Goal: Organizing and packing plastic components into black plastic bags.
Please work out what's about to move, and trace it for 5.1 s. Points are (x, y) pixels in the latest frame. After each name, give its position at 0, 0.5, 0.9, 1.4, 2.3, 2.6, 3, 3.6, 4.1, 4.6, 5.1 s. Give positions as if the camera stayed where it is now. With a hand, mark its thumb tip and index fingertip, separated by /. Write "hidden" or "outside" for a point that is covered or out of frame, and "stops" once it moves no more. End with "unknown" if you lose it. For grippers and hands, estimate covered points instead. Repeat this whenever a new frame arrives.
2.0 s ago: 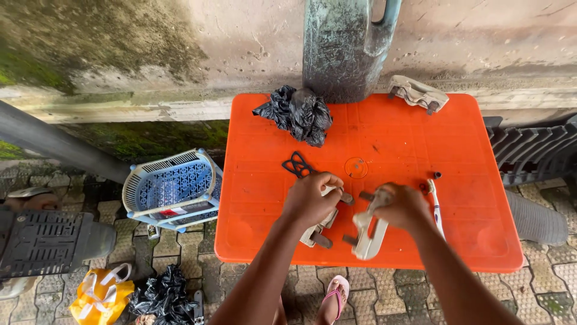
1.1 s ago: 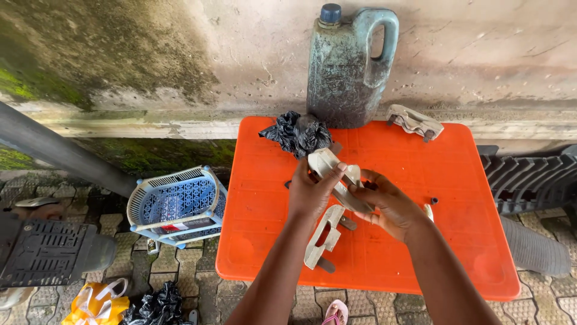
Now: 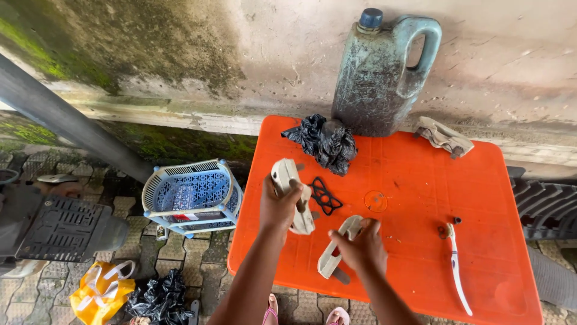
beige plastic bracket: (293, 196) (291, 220) (285, 222) (153, 232) (97, 209) (119, 197) (109, 208) (118, 267) (173, 257) (187, 249) (181, 249)
beige plastic bracket: (339, 246) (348, 241) (299, 215) (142, 241) (90, 180) (129, 163) (135, 169) (148, 241) (187, 236) (215, 235) (214, 215)
left hand: (299, 185)/(288, 177) (296, 197)/(288, 195) (288, 189)/(289, 193) (149, 208)/(164, 212) (95, 189)/(98, 194) (112, 178)/(116, 184) (105, 186)/(109, 192) (114, 248)/(119, 251) (169, 244)/(173, 243) (188, 240)/(189, 235) (185, 239)/(188, 233)
right hand: (332, 234)/(367, 223) (342, 237)/(375, 212) (289, 213)/(305, 161) (147, 237)/(166, 184) (103, 181)/(130, 150) (135, 163)/(157, 140) (146, 163)/(151, 154) (159, 231)/(159, 237) (190, 233)/(194, 228) (216, 239)/(222, 224) (218, 203)/(218, 197)

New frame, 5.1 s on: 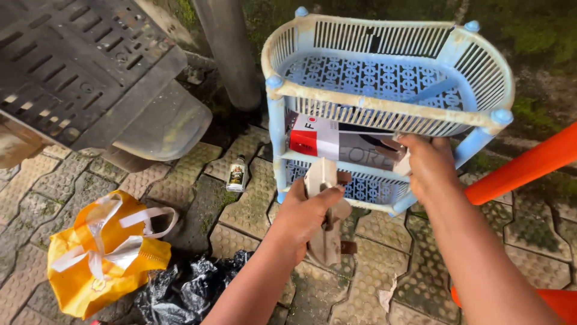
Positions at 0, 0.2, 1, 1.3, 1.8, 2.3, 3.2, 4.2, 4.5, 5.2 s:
beige plastic bracket: (326, 211) (326, 205) (332, 204) (324, 170) (330, 166) (299, 124) hidden (308, 144) (292, 208) (311, 194)
left hand: (340, 187)/(338, 178) (341, 183)/(334, 175) (345, 177)/(347, 168) (332, 143)/(337, 138) (316, 142)/(325, 142) (301, 133)/(293, 137) (286, 110)/(269, 106) (290, 109)/(272, 105) (289, 132)/(275, 127) (295, 171)/(274, 148)
right hand: (403, 137)/(402, 126) (402, 130)/(415, 114) (393, 158)/(406, 146) (367, 163)/(384, 136) (320, 197)/(340, 149) (292, 139)/(298, 137) (287, 123)/(291, 109) (294, 163)/(313, 133) (286, 252)/(297, 214) (303, 207)/(317, 186)

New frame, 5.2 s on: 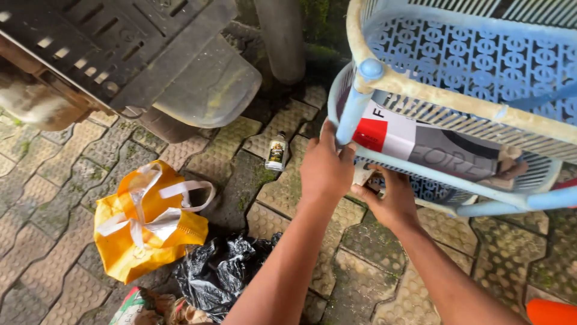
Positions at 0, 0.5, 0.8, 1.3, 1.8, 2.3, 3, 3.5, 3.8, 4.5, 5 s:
beige plastic bracket: (364, 176) (362, 155) (363, 163) stops
left hand: (352, 147)/(329, 120) (340, 125)/(320, 107) (340, 129)/(321, 108) (347, 141)/(312, 117) (339, 92)/(303, 62) unknown
right hand: (354, 190)/(371, 168) (357, 162)/(373, 148) (365, 173)/(374, 150) (340, 198)/(332, 177) (348, 155)/(327, 134) unknown

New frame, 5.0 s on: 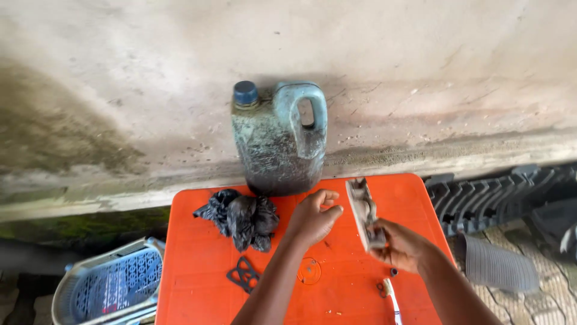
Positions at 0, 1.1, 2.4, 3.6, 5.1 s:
beige plastic bracket: (365, 214) outside outside (168, 290) hidden
left hand: (339, 209)/(333, 195) outside outside (139, 316)/(141, 313) outside/(30, 320)
right hand: (373, 224)/(370, 233) outside outside (163, 285)/(168, 278) outside

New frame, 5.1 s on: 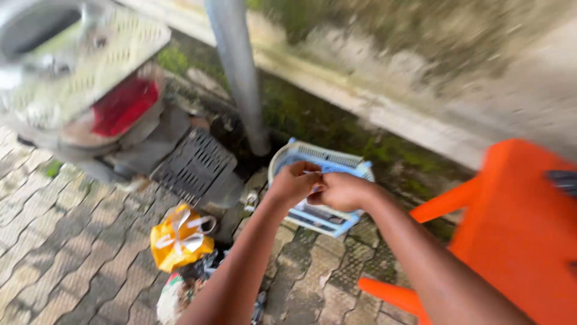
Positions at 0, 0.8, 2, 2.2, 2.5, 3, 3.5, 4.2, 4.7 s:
left hand: (318, 176)/(318, 174) outside outside outside outside outside outside outside outside
right hand: (311, 202)/(307, 197) outside outside outside outside outside outside outside outside

